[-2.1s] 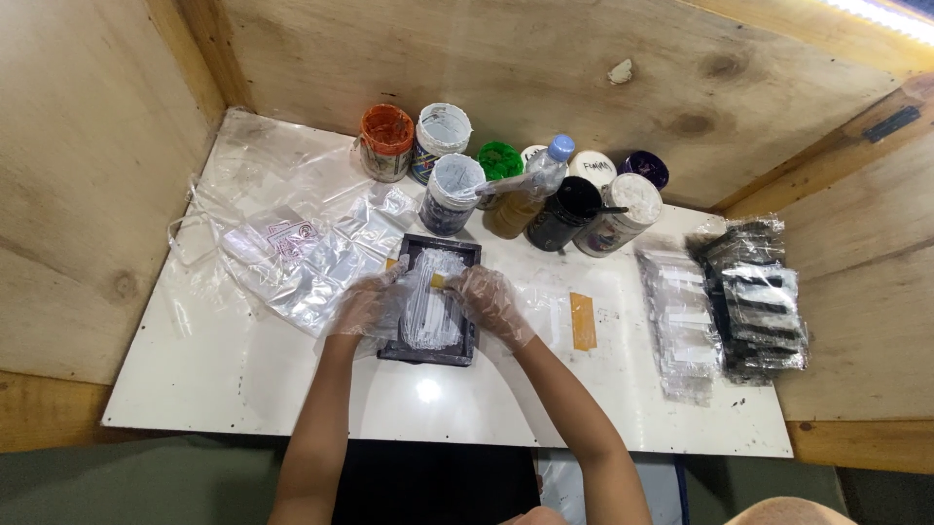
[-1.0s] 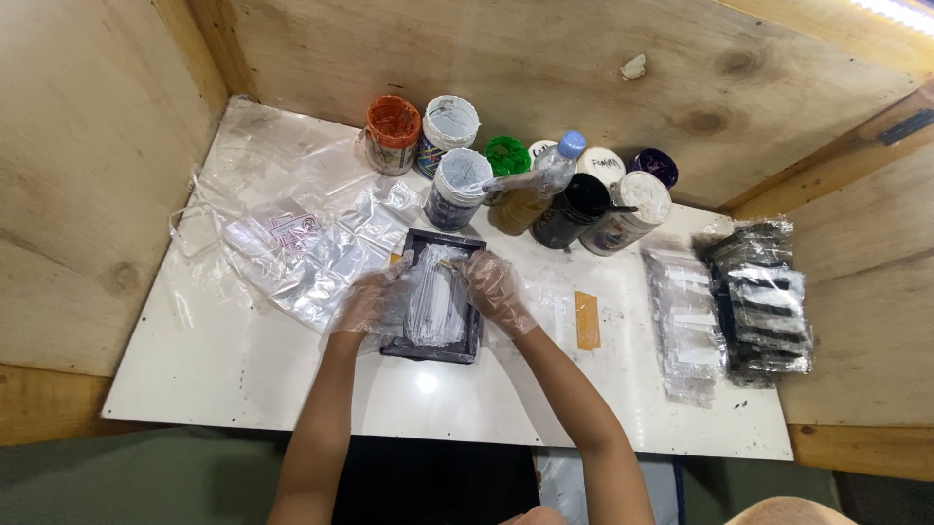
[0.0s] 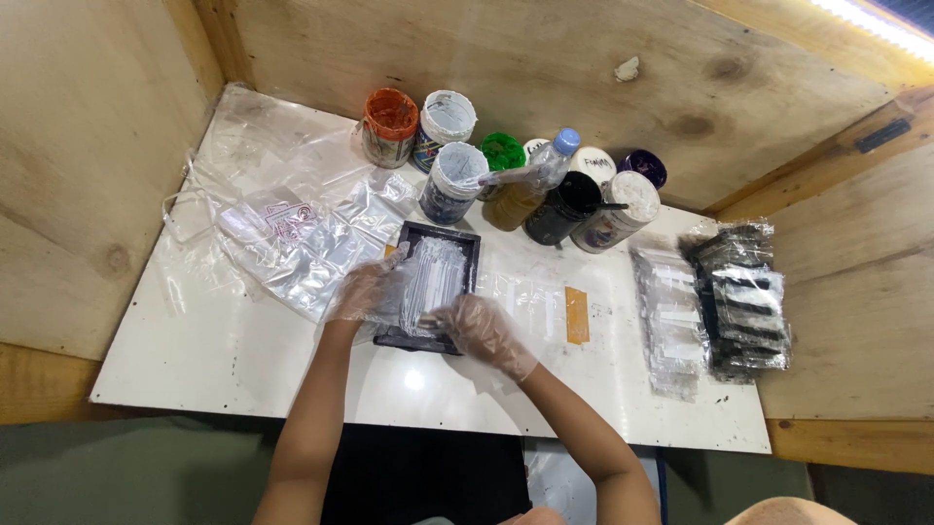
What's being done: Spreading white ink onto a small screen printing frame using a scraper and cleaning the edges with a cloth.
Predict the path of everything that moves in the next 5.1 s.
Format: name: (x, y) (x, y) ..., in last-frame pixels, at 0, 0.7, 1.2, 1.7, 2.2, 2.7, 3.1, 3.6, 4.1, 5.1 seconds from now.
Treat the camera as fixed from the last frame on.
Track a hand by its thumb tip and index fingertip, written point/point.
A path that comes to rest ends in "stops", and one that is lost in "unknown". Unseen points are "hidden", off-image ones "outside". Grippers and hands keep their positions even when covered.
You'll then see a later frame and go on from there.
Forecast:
black screen printing frame: (429, 289) (432, 292) (428, 293) (427, 293) (435, 295) (345, 267) (347, 292) (367, 298) (358, 299) (353, 300)
small yellow scraper: (429, 319) (444, 239) (431, 266) stops
left hand: (387, 282)/(389, 277) (391, 287)/(391, 283) (377, 287)/(382, 281) (428, 283)/(406, 253) (447, 287)/(416, 276) (322, 276)/(310, 272) (329, 292)/(307, 292) (345, 297)/(324, 298) (340, 296)/(316, 300) (430, 264)/(417, 266)
right hand: (431, 319)/(443, 327) (448, 234)/(448, 224) (559, 247)/(556, 236) (572, 301)/(569, 307) (572, 302)/(574, 308) (564, 296)/(570, 306) (566, 298)/(573, 308) (567, 299)/(570, 293) (578, 301)/(576, 290) (605, 299)/(611, 290)

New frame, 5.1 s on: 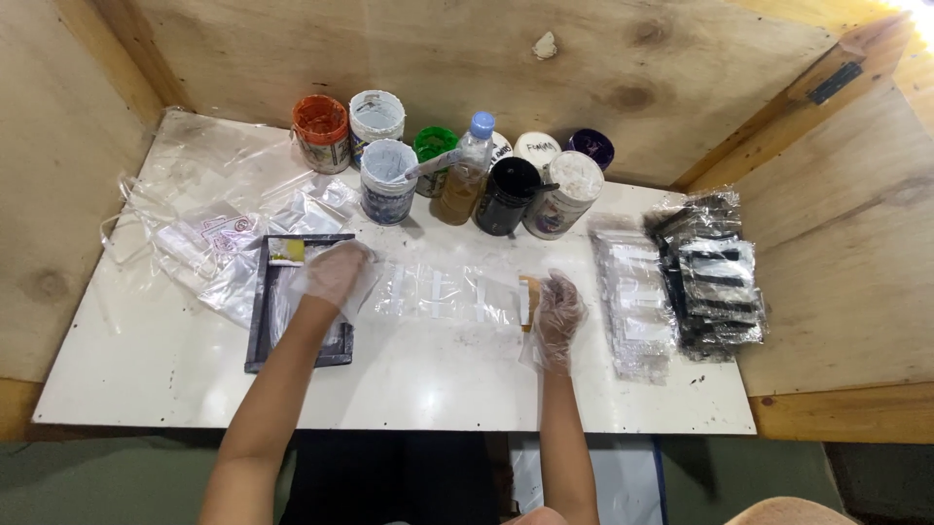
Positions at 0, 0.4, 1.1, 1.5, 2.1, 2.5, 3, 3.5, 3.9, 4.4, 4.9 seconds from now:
clear plastic strip with white printed bars: (450, 295) (453, 292) (453, 292) (452, 291) (453, 291) (454, 290) (455, 293) (458, 293) (467, 291) (491, 289) (595, 281)
left hand: (373, 261)/(361, 264) (371, 258)/(368, 252) (373, 201)/(376, 196) (365, 212)/(357, 220) (389, 251)/(382, 238) (388, 261)/(382, 258) (390, 259)/(384, 265) (393, 259)/(385, 265) (388, 254)/(383, 263) (442, 240)/(425, 243) (514, 204)/(503, 203)
right hand: (547, 279)/(552, 269) (557, 280)/(560, 274) (555, 280)/(558, 273) (553, 278)/(557, 270) (553, 280)/(557, 273) (556, 281)/(561, 274) (556, 279)/(558, 271) (558, 282)/(560, 273) (560, 284)/(572, 271) (565, 287)/(579, 274) (633, 309)/(652, 308)

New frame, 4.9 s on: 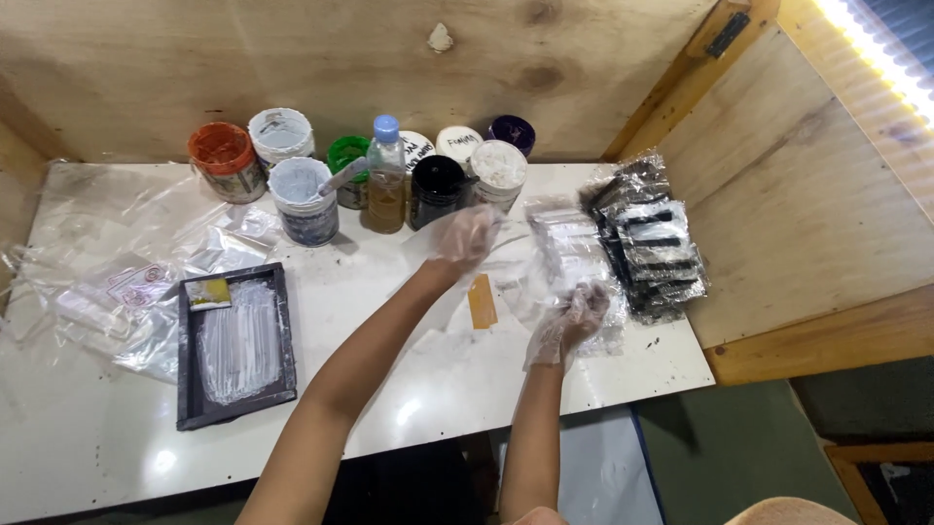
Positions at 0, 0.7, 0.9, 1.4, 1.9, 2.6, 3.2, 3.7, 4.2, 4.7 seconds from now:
clear plastic strip with white printed bars: (540, 270) (580, 263) (580, 265) (589, 266) (584, 263) (578, 280) stops
left hand: (450, 205)/(438, 207) (584, 184)/(575, 181) (577, 180)/(572, 178) (579, 178)/(576, 179) (572, 185)/(569, 182) (580, 177)/(576, 178) (457, 237)/(492, 208) (385, 308)/(411, 255) (369, 304)/(386, 264) (321, 340)/(387, 265)
right hand: (581, 290)/(598, 286) (614, 306)/(633, 314) (618, 309)/(635, 316) (624, 299)/(646, 305) (625, 309)/(652, 322) (636, 315)/(658, 331) (440, 324)/(462, 310) (411, 342)/(416, 332) (402, 370)/(403, 378) (391, 382)/(391, 379)

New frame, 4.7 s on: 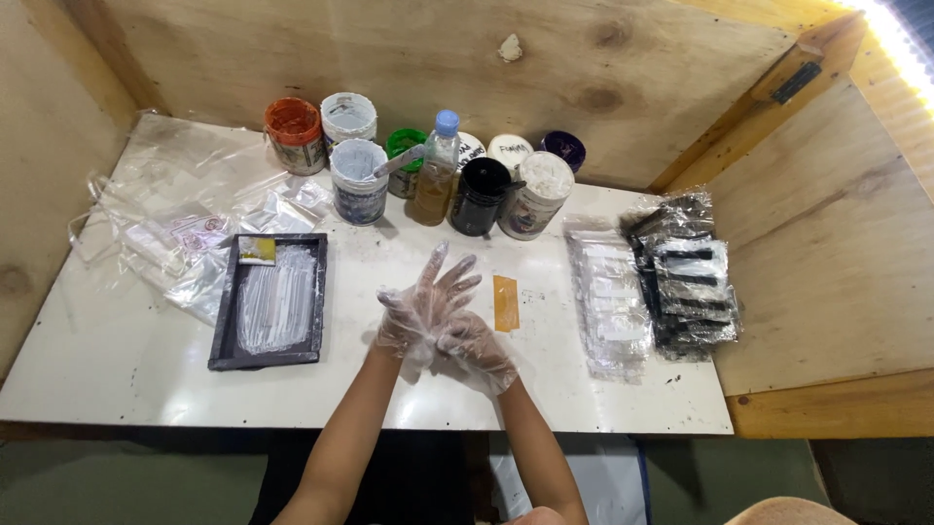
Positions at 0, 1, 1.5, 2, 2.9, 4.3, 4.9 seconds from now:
black screen printing frame: (271, 300) (294, 295) (311, 292) (440, 313) (541, 301) stops
small yellow scraper: (257, 249) (257, 249) (257, 249) (257, 249) (257, 249) (551, 259) (550, 259)
left hand: (374, 294)/(441, 241) (255, 325)/(235, 319) (264, 330)/(261, 327) (397, 334)/(384, 320) (498, 292)/(503, 304) (521, 301)/(514, 304) (524, 303)/(515, 300)
right hand: (427, 348)/(428, 346) (490, 290)/(480, 293) (505, 284)/(493, 287) (564, 294)/(557, 292) (607, 272)/(593, 262) (553, 257)/(551, 253) (549, 254)/(551, 251)

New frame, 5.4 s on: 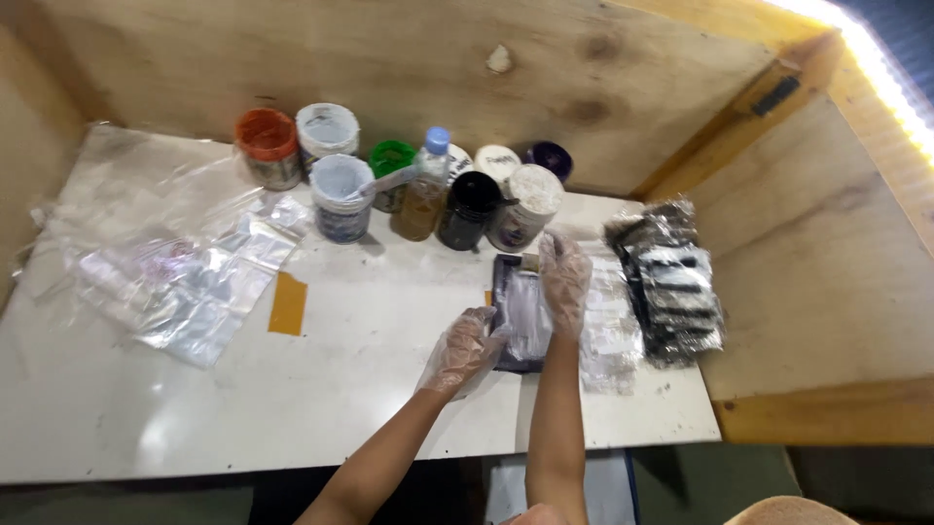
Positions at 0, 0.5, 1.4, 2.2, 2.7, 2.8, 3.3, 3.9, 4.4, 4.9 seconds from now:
blank clear plastic strip: hidden hidden hidden (229, 273) (336, 293) (348, 287) (366, 291) (361, 300) (414, 301) (422, 290)
left hand: (528, 338)/(519, 333) (322, 285)/(292, 274) (255, 296)/(243, 302) (272, 289)/(247, 305) (300, 284)/(291, 298) (317, 268)/(311, 279) (335, 321)/(334, 335) (280, 311)/(270, 302) (211, 277)/(190, 272) (195, 272)/(115, 293)
right hand: (535, 246)/(535, 240) (448, 266)/(443, 254) (448, 274)/(442, 268) (441, 274)/(438, 268) (334, 338)/(324, 319) (343, 328)/(334, 314) (397, 329)/(401, 314) (385, 296)/(394, 274) (440, 282)/(453, 259) (441, 281)/(463, 253)

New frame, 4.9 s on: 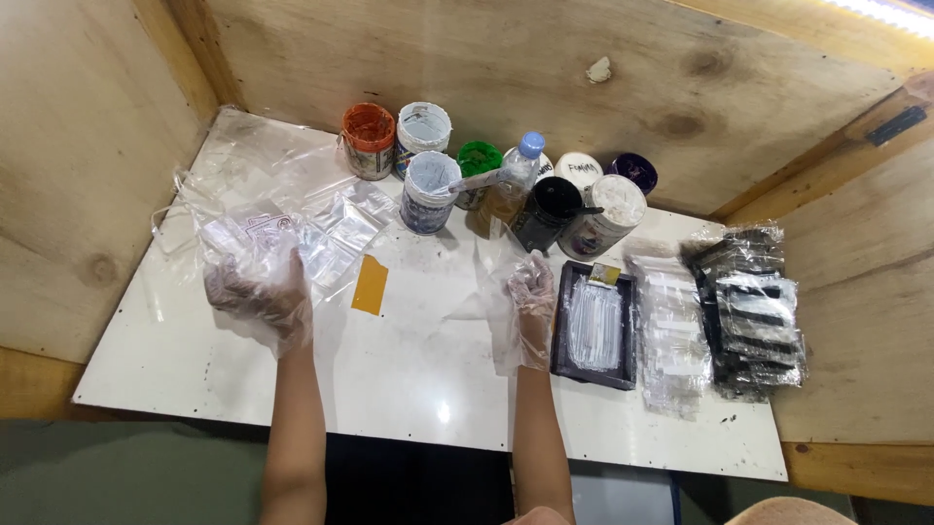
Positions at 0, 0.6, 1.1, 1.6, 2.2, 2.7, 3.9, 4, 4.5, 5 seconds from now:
blank clear plastic strip: (490, 286) (455, 278) (409, 290) (383, 267) (415, 316) (431, 291) (465, 303) stops
left hand: (296, 246)/(233, 256) (440, 307)/(428, 288) (387, 269)/(378, 254) (342, 256)/(350, 254) (378, 279)/(392, 274) (353, 249)/(345, 258) (402, 300)/(390, 297) (401, 299)/(389, 297) (378, 287)/(375, 294) (394, 296)/(384, 300)
right hand: (510, 280)/(534, 254) (463, 303)/(497, 261) (444, 318)/(460, 277) (442, 342)/(479, 261) (441, 327)/(481, 255) (484, 298)/(527, 250) (553, 297)/(560, 260) (553, 297)/(557, 261) (547, 298)/(551, 273) (575, 281)/(585, 266)

